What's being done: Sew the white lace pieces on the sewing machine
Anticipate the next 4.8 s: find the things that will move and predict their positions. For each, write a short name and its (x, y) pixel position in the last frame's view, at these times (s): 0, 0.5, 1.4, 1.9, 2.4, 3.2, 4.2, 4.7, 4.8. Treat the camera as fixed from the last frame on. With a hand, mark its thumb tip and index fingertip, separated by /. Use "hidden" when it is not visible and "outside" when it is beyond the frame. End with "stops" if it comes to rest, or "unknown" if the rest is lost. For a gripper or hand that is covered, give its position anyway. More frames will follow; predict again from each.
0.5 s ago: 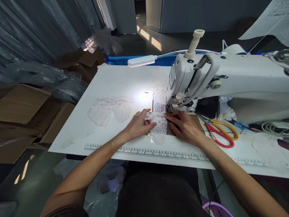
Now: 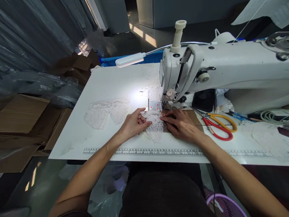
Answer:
white lace piece: (155, 125) (155, 125) (153, 124) (153, 125) (155, 129) (156, 123) (157, 122) (157, 119) (157, 118)
left hand: (153, 123)/(147, 110) (152, 124)/(148, 112) (149, 122)/(146, 109) (148, 121)/(144, 107) (159, 122)/(161, 116) (161, 120)/(163, 111) (162, 120)/(163, 117) (161, 118)/(163, 113) (161, 117)/(163, 111)
right hand: (168, 125)/(160, 120) (170, 124)/(161, 117) (170, 129)/(160, 125) (169, 129)/(160, 125) (169, 129)/(160, 124) (169, 124)/(160, 119) (170, 124)/(161, 119) (169, 121)/(162, 115) (168, 119)/(162, 113)

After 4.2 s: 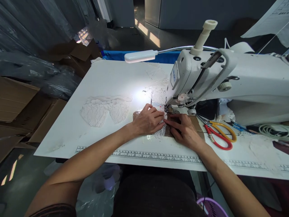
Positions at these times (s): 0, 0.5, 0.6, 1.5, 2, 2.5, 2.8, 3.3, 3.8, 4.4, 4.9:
white lace piece: (159, 125) (160, 122) (160, 121) (162, 115) (162, 118) (163, 116) (162, 114) (161, 113) (160, 112) (158, 108) (157, 105)
left hand: (165, 124)/(166, 120) (164, 121)/(166, 116) (164, 121)/(166, 114) (161, 126)/(160, 125) (163, 118)/(163, 118) (164, 125)/(163, 125) (164, 127)/(163, 127) (163, 128)/(163, 128) (161, 131)/(162, 129) (160, 133)/(165, 125) (162, 131)/(166, 119)
right hand: (172, 129)/(164, 122) (171, 125)/(165, 118) (171, 123)/(165, 116) (189, 135)/(183, 125) (176, 133)/(169, 123) (173, 129)/(166, 122) (173, 122)/(166, 116) (173, 124)/(165, 118) (172, 126)/(165, 122) (172, 123)/(164, 117) (172, 122)/(164, 115)

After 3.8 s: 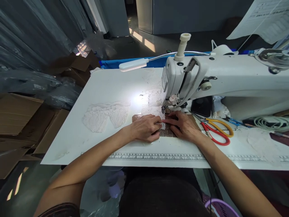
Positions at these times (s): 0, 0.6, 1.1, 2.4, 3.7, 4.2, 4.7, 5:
white lace piece: (157, 113) (155, 110) (154, 107) (152, 100) (154, 96) stops
white lace piece: (106, 116) (106, 116) (106, 116) (106, 116) (106, 116) (106, 117) (130, 119) (155, 133)
left hand: (159, 132)/(161, 129) (159, 133)/(163, 125) (160, 131)/(164, 119) (162, 127)/(163, 110) (106, 105)/(105, 102) (92, 111)/(97, 112) (138, 124)/(143, 123) (180, 163)/(183, 148)
right hand: (170, 126)/(162, 122) (170, 123)/(162, 118) (170, 122)/(162, 115) (174, 115)/(171, 112) unknown

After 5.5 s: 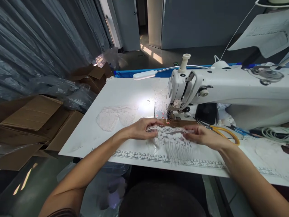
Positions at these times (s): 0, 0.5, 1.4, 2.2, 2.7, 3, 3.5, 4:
white lace piece: (172, 140) (174, 131) (157, 132) (157, 131) (157, 132) (157, 131) (157, 131) (160, 133)
left hand: (159, 135)/(165, 127) (161, 137)/(165, 129) (157, 128)/(154, 118) (155, 125)/(151, 116) (155, 125)/(151, 117) (156, 125)/(151, 116) (153, 120)/(150, 111) (164, 130)/(165, 123)
right hand: (181, 136)/(178, 139) (183, 124)/(190, 128) (171, 131)/(164, 124) (171, 129)/(164, 123) (174, 136)/(164, 131) stops

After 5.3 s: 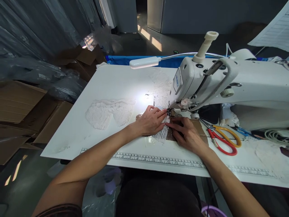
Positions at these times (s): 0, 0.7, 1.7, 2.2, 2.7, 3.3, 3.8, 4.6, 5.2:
white lace piece: (161, 128) (162, 128) (164, 119) (165, 119) (163, 120) (163, 116) (162, 115) (161, 116) (161, 111)
left hand: (165, 125)/(167, 116) (166, 125)/(167, 121) (164, 126)/(165, 122) (165, 125)/(163, 127) (166, 123)/(167, 123) (166, 128)/(165, 129) (165, 130)/(165, 131) (161, 138)/(163, 133) (162, 135)/(167, 127)
right hand: (174, 132)/(165, 125) (173, 130)/(166, 123) (191, 130)/(184, 119) (178, 133)/(173, 124) (172, 130)/(167, 125) (174, 137)/(164, 132) (176, 127)/(167, 121) (175, 127)/(167, 123) (175, 124)/(167, 118)

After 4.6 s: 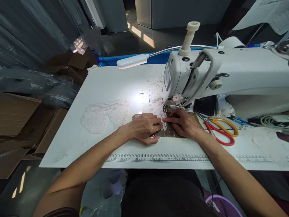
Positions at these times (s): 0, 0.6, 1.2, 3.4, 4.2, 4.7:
white lace piece: (157, 113) (156, 109) (155, 104) (155, 98) stops
white lace piece: (105, 116) (105, 116) (105, 116) (102, 117) (174, 160) (175, 164)
left hand: (159, 136)/(161, 130) (160, 132)/(164, 124) (161, 128)/(164, 118) (127, 109)/(121, 108) (181, 157)/(182, 155) (166, 161)/(180, 143)
right hand: (172, 123)/(164, 120) (172, 120)/(164, 115) (171, 122)/(164, 117) (180, 131)/(176, 119) (177, 140)/(165, 133) (192, 147)/(179, 137)

